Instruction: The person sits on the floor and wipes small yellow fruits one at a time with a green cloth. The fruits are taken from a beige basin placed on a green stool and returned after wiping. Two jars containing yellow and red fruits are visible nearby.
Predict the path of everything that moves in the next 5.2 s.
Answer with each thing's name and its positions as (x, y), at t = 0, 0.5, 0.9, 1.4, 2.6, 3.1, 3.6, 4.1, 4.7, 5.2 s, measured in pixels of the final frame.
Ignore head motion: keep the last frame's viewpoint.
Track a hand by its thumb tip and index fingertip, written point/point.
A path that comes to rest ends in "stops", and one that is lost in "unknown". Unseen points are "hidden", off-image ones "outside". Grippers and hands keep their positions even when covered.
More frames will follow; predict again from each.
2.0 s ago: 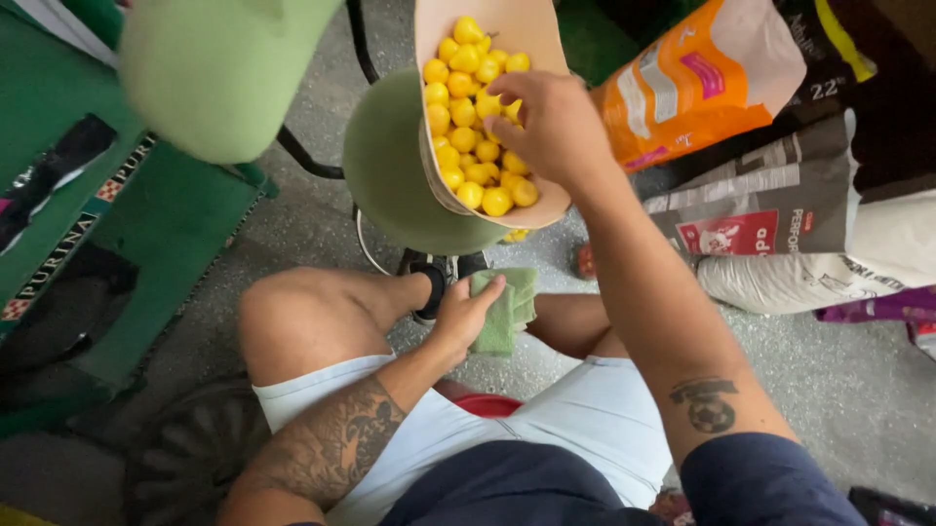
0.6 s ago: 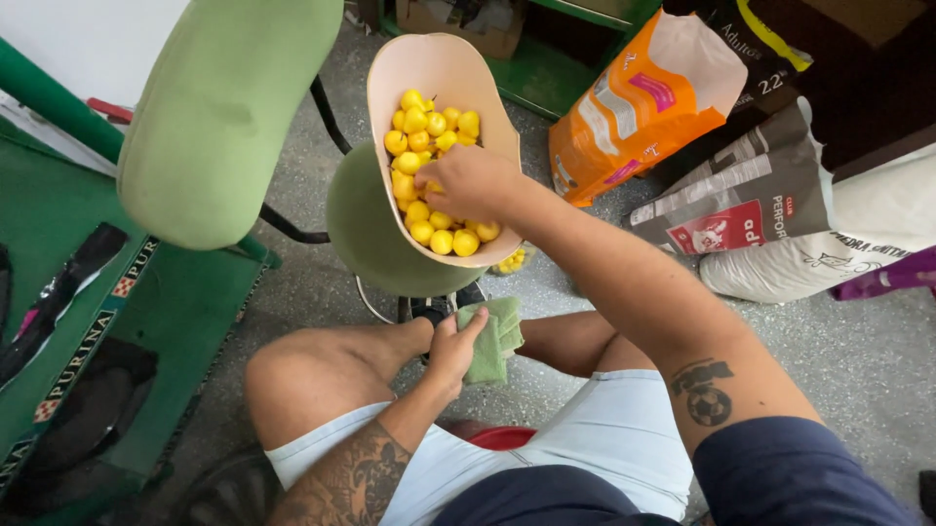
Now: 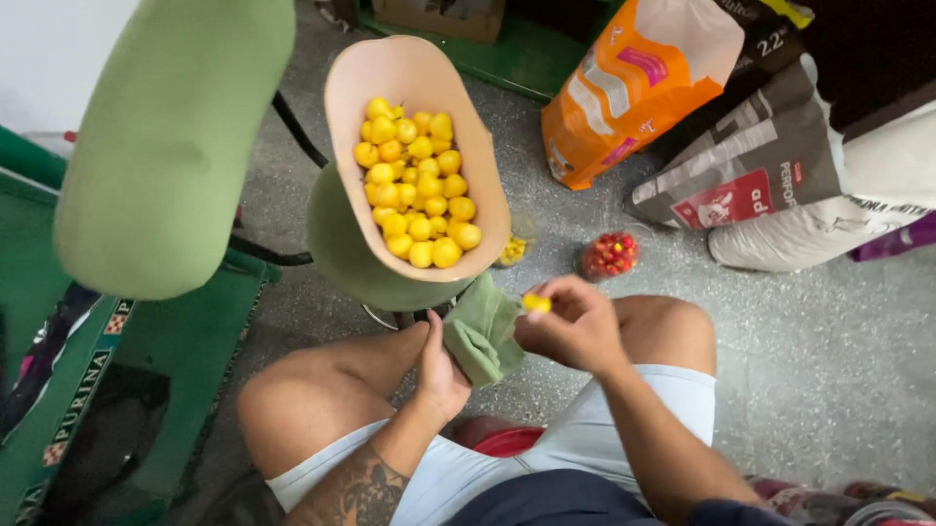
small yellow fruit: (535, 304) (498, 318) (504, 310) (498, 312) (489, 314) stops
left hand: (427, 302)/(467, 305) (471, 323)/(481, 315) (487, 310)/(470, 297) (476, 309)/(472, 309) (474, 310)/(478, 310) (460, 312)/(468, 319) (459, 310)/(457, 297) (481, 310)/(473, 297) stops
right hand: (526, 316)/(540, 300) (496, 324)/(494, 309) (507, 318)/(498, 301) (496, 323)/(490, 304) (492, 324)/(482, 307) stops

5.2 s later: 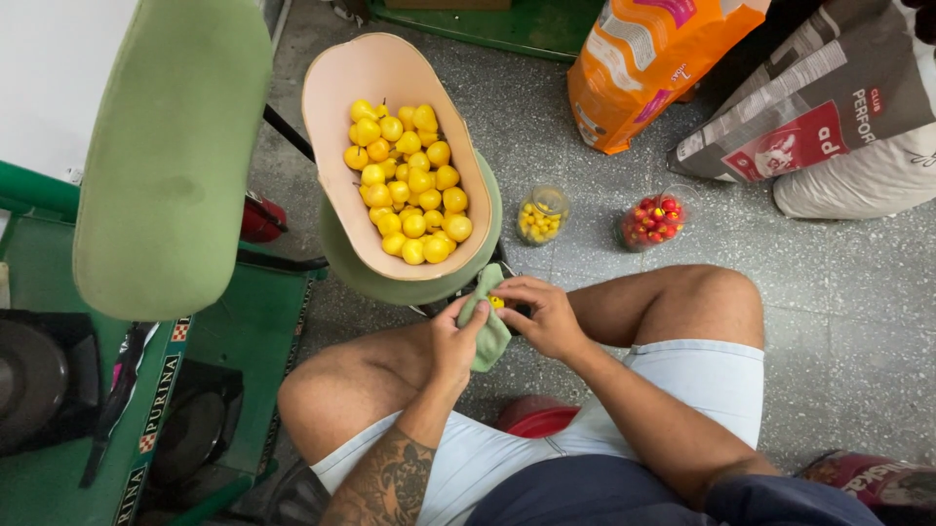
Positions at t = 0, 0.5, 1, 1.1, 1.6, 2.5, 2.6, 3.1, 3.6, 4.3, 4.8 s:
left hand: (491, 299)/(483, 289) (487, 300)/(480, 294) (482, 297)/(481, 293) (488, 297)/(489, 293) (488, 297)/(486, 293) (488, 295)/(487, 284) (489, 298)/(485, 286) (493, 299)/(488, 287) (503, 302)/(496, 290) (497, 303)/(486, 299) (490, 300)/(489, 317)

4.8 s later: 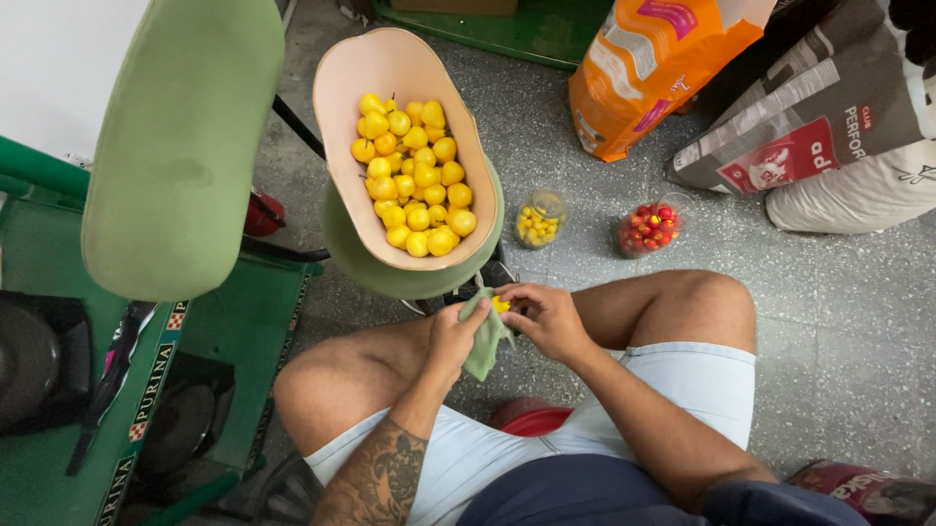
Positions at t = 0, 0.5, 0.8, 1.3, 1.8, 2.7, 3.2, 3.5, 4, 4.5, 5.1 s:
left hand: (490, 297)/(488, 315) (496, 300)/(488, 290) (497, 300)/(494, 291) (495, 299)/(497, 285) (501, 303)/(495, 283) (487, 294)/(486, 284) (488, 296)/(487, 289) (493, 294)/(490, 285) (488, 292)/(482, 284) (492, 293)/(488, 287) (470, 294)/(480, 297)

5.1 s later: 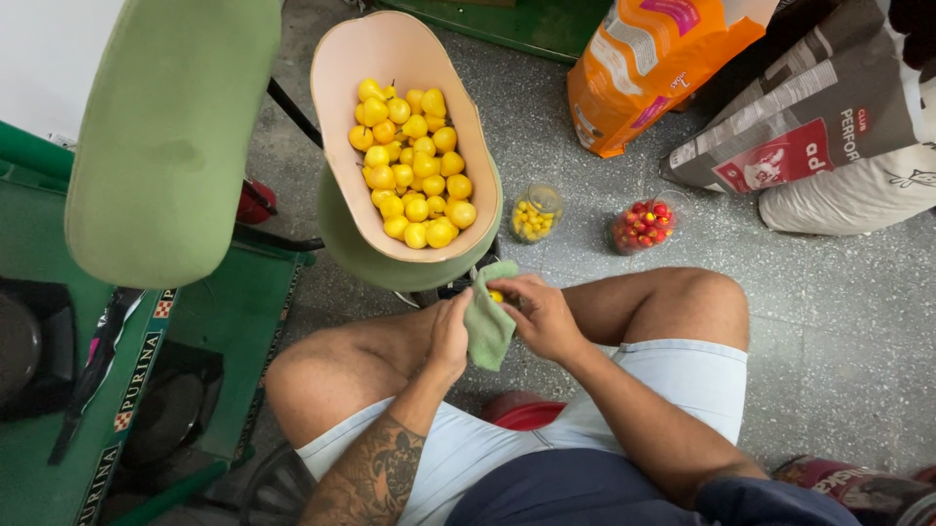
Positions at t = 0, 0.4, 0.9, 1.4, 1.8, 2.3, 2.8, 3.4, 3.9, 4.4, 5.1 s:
left hand: (468, 289)/(478, 292) (480, 289)/(486, 283) (483, 288)/(488, 283) (482, 288)/(489, 283) (484, 287)/(489, 281) (481, 290)/(482, 281) (496, 295)/(486, 284) (487, 291)/(484, 285) stops

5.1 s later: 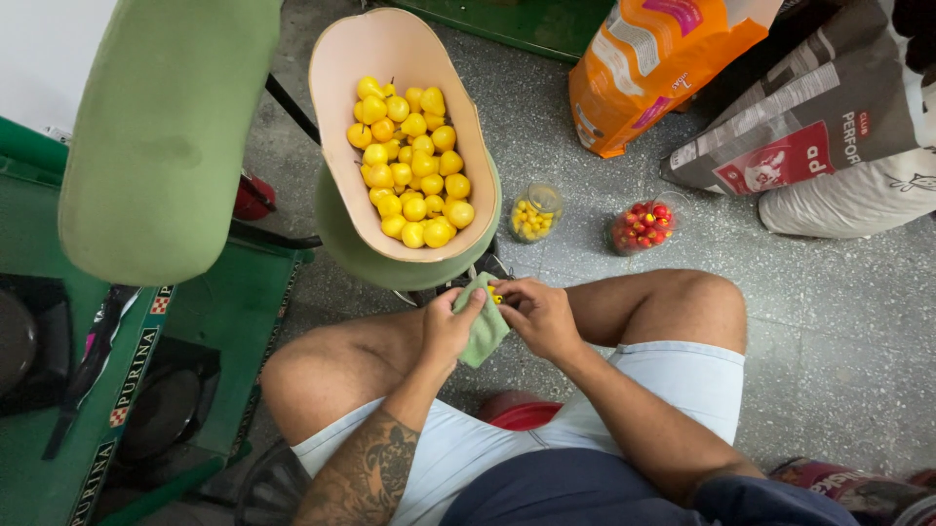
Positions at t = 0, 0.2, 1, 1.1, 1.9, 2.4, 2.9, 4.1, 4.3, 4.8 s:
green cloth: (483, 321) (491, 322) (493, 324) (491, 318) (485, 311) (486, 310) (487, 310) (488, 312) (488, 312) (503, 312)
small yellow fruit: (494, 295) (494, 293) (509, 293) (525, 298) (524, 310) (522, 311) (520, 311) (520, 312) (521, 312) (525, 296)
left hand: (484, 289)/(481, 293) (485, 286)/(498, 294) (493, 283)/(500, 301) (484, 277)/(493, 294) (473, 273)/(480, 283) (474, 271)/(481, 282) (477, 270)/(482, 285) (478, 272)/(483, 288) (479, 272)/(484, 289) (484, 288)/(486, 288)
right hand: (496, 307)/(496, 293) (494, 309)/(493, 293) (501, 306)/(509, 285) (519, 312)/(527, 292) (521, 321)/(525, 302) (518, 322)/(521, 304) (517, 323)/(520, 304) (517, 323)/(519, 306) (517, 324)/(519, 305) (519, 309)/(526, 289)

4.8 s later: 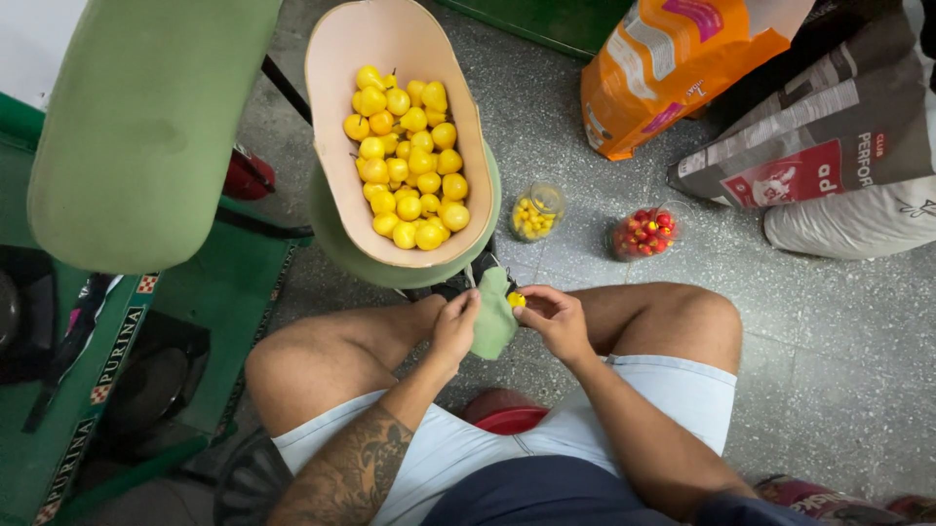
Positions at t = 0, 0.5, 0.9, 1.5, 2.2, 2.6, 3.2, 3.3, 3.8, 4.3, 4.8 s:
small yellow fruit: (516, 300) (499, 316) (501, 313) (505, 298) stops
left hand: (476, 289)/(478, 288) (469, 287)/(493, 301) (481, 291)/(499, 305) (498, 297)/(497, 293) (496, 291)/(501, 290) (492, 291)/(496, 293) (495, 292)/(496, 292) (495, 294)/(494, 293) (495, 294)/(496, 296) (492, 297)/(487, 293) (498, 295)/(496, 293)
right hand: (510, 313)/(518, 292) (505, 325)/(503, 301) (504, 326)/(504, 303) (506, 308)/(506, 291) stops

